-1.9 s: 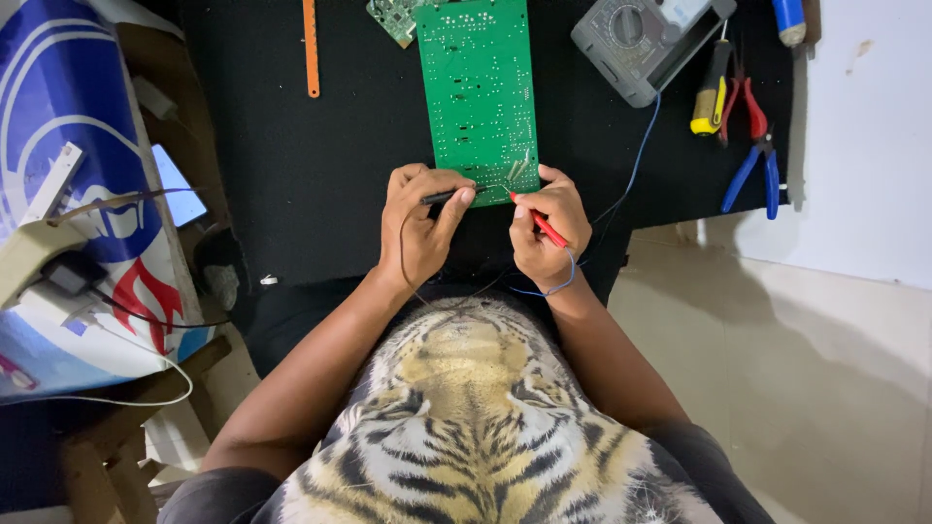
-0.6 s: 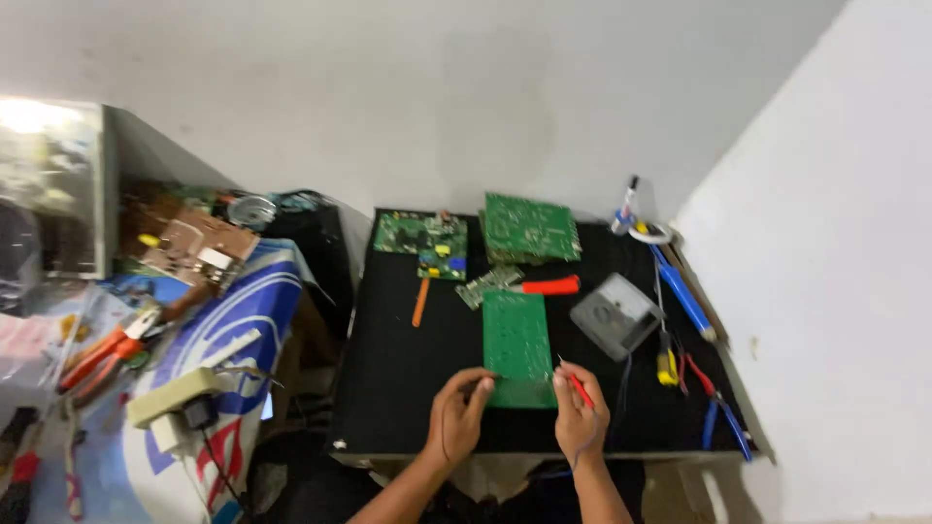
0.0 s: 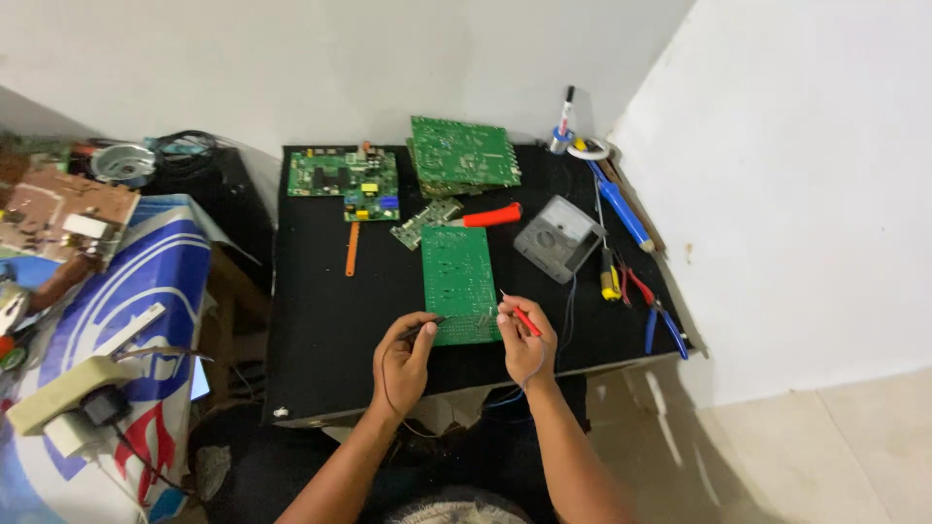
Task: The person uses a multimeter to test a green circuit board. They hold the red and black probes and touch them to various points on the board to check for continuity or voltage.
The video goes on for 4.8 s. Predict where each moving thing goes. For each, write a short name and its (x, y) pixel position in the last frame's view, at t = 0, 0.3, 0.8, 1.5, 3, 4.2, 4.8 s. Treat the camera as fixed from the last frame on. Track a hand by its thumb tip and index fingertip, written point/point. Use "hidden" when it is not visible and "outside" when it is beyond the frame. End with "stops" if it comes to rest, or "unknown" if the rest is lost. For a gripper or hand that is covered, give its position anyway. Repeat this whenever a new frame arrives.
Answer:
red multimeter probe: (523, 317) (523, 315) (523, 318) (519, 324) (506, 334) stops
left hand: (432, 326)/(433, 321) (435, 329)/(434, 323) (429, 328)/(430, 323) (437, 325)/(432, 317) (450, 331)/(448, 321) stops
right hand: (500, 315)/(504, 300) (496, 323)/(504, 298) (496, 321)/(506, 298) (504, 319)/(500, 313) (487, 327)/(488, 328) stops

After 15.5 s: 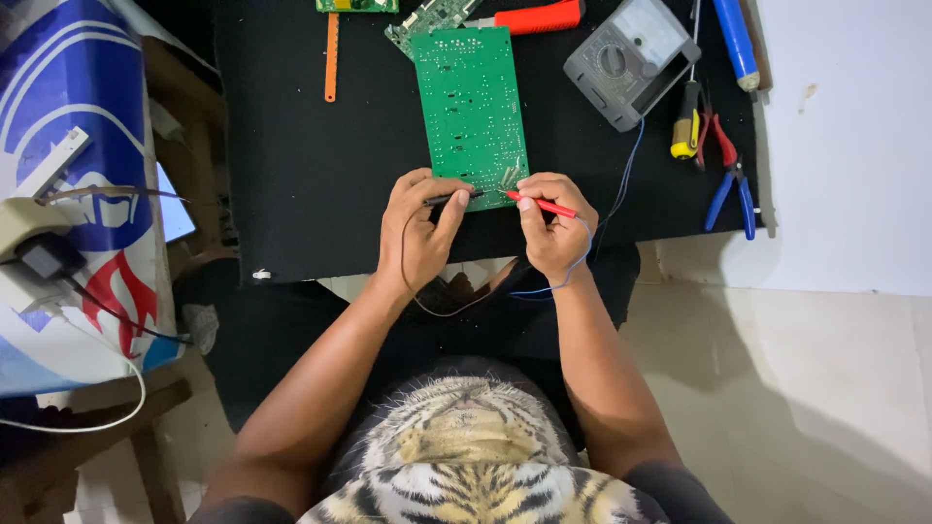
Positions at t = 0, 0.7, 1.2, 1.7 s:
red multimeter probe: (545, 205) (543, 213) (559, 208) (529, 191)
left hand: (460, 194)/(469, 190) (458, 195)/(462, 189) (449, 187)/(455, 177) (457, 199)/(457, 186)
right hand: (524, 194)/(524, 197) (524, 201)/(524, 207) (544, 195)/(541, 203) (510, 192)/(511, 174)

